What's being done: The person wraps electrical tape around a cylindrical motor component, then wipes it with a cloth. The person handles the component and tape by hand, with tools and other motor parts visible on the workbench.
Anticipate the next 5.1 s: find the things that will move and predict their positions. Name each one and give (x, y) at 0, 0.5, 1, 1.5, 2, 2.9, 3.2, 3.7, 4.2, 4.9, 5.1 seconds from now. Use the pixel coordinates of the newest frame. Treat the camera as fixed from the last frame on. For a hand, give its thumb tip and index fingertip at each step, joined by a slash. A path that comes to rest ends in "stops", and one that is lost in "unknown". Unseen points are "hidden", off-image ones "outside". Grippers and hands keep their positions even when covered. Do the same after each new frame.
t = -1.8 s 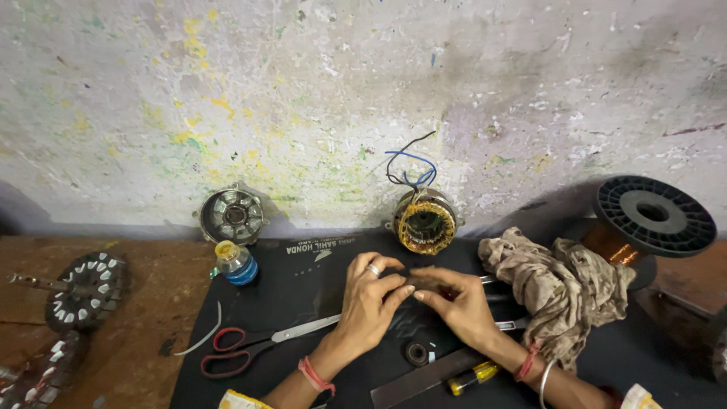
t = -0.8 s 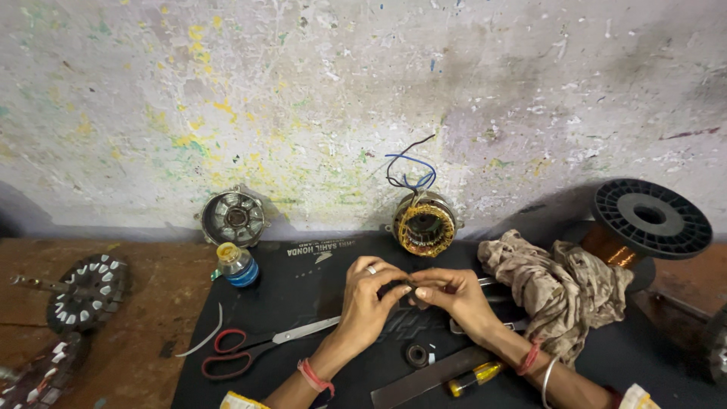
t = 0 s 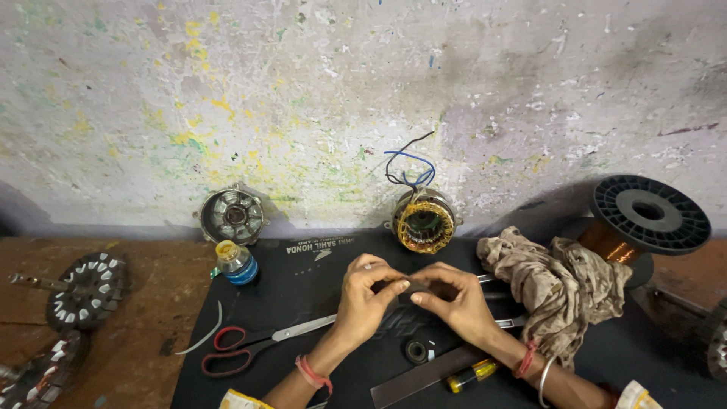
metal motor rotor with shaft: hidden (391, 291) (382, 292) (375, 287) (373, 289) (375, 281) (373, 279) (369, 285) stops
left hand: (405, 285)/(403, 279) (408, 321)/(384, 275) (390, 323)/(378, 282) (386, 311)/(370, 281) (382, 315)/(368, 278) (387, 302)/(367, 267) (382, 306)/(367, 264) (375, 297)/(359, 267) (376, 314)/(369, 270) stops
right hand: (417, 297)/(414, 285) (423, 286)/(418, 269) (418, 293)/(413, 277) (402, 290)/(399, 280) (412, 290)/(404, 281) (425, 285)/(416, 275) (408, 295)/(409, 271) (407, 299)/(405, 279) (394, 299)/(397, 286) (388, 300)/(391, 287) (390, 300)/(391, 289)

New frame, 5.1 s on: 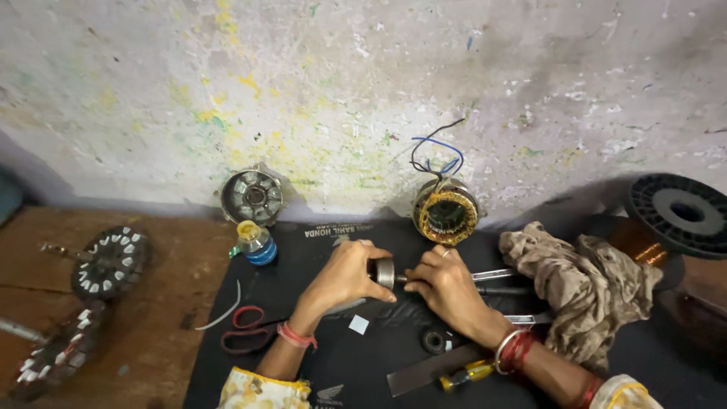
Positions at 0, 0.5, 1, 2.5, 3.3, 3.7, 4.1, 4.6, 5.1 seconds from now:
metal motor rotor with shaft: (385, 274) (387, 272) (384, 262) (399, 264) (401, 269) (406, 257) (403, 262) stops
left hand: (390, 301)/(386, 259) (394, 299)/(391, 260) (395, 281)/(381, 257) (404, 242)/(399, 245) (406, 247)/(408, 244) (411, 229)/(401, 235) (408, 237)/(402, 237) stops
right hand: (407, 288)/(408, 277) (403, 285)/(405, 272) (401, 283)/(402, 268) (408, 281)/(412, 283) (407, 274)/(404, 289) (415, 271)/(421, 256) (411, 275)/(416, 283) (409, 280)/(408, 283) (415, 269)/(408, 278)

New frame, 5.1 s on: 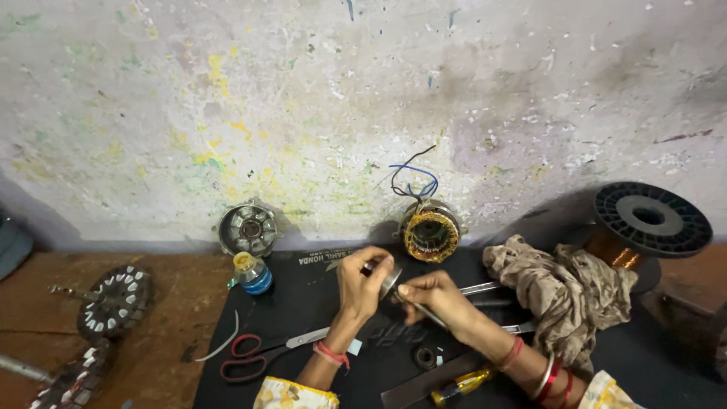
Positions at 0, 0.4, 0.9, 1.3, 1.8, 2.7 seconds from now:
left hand: (390, 259)/(390, 257) (391, 256)/(391, 261) (384, 255)/(382, 262) (375, 248)/(378, 263) (367, 251)/(375, 269) (364, 253)/(373, 274)
right hand: (401, 289)/(395, 299) (391, 304)/(393, 302) (391, 304)/(393, 318) (390, 304)/(395, 313) (393, 308)/(401, 302) (397, 304)/(395, 314)

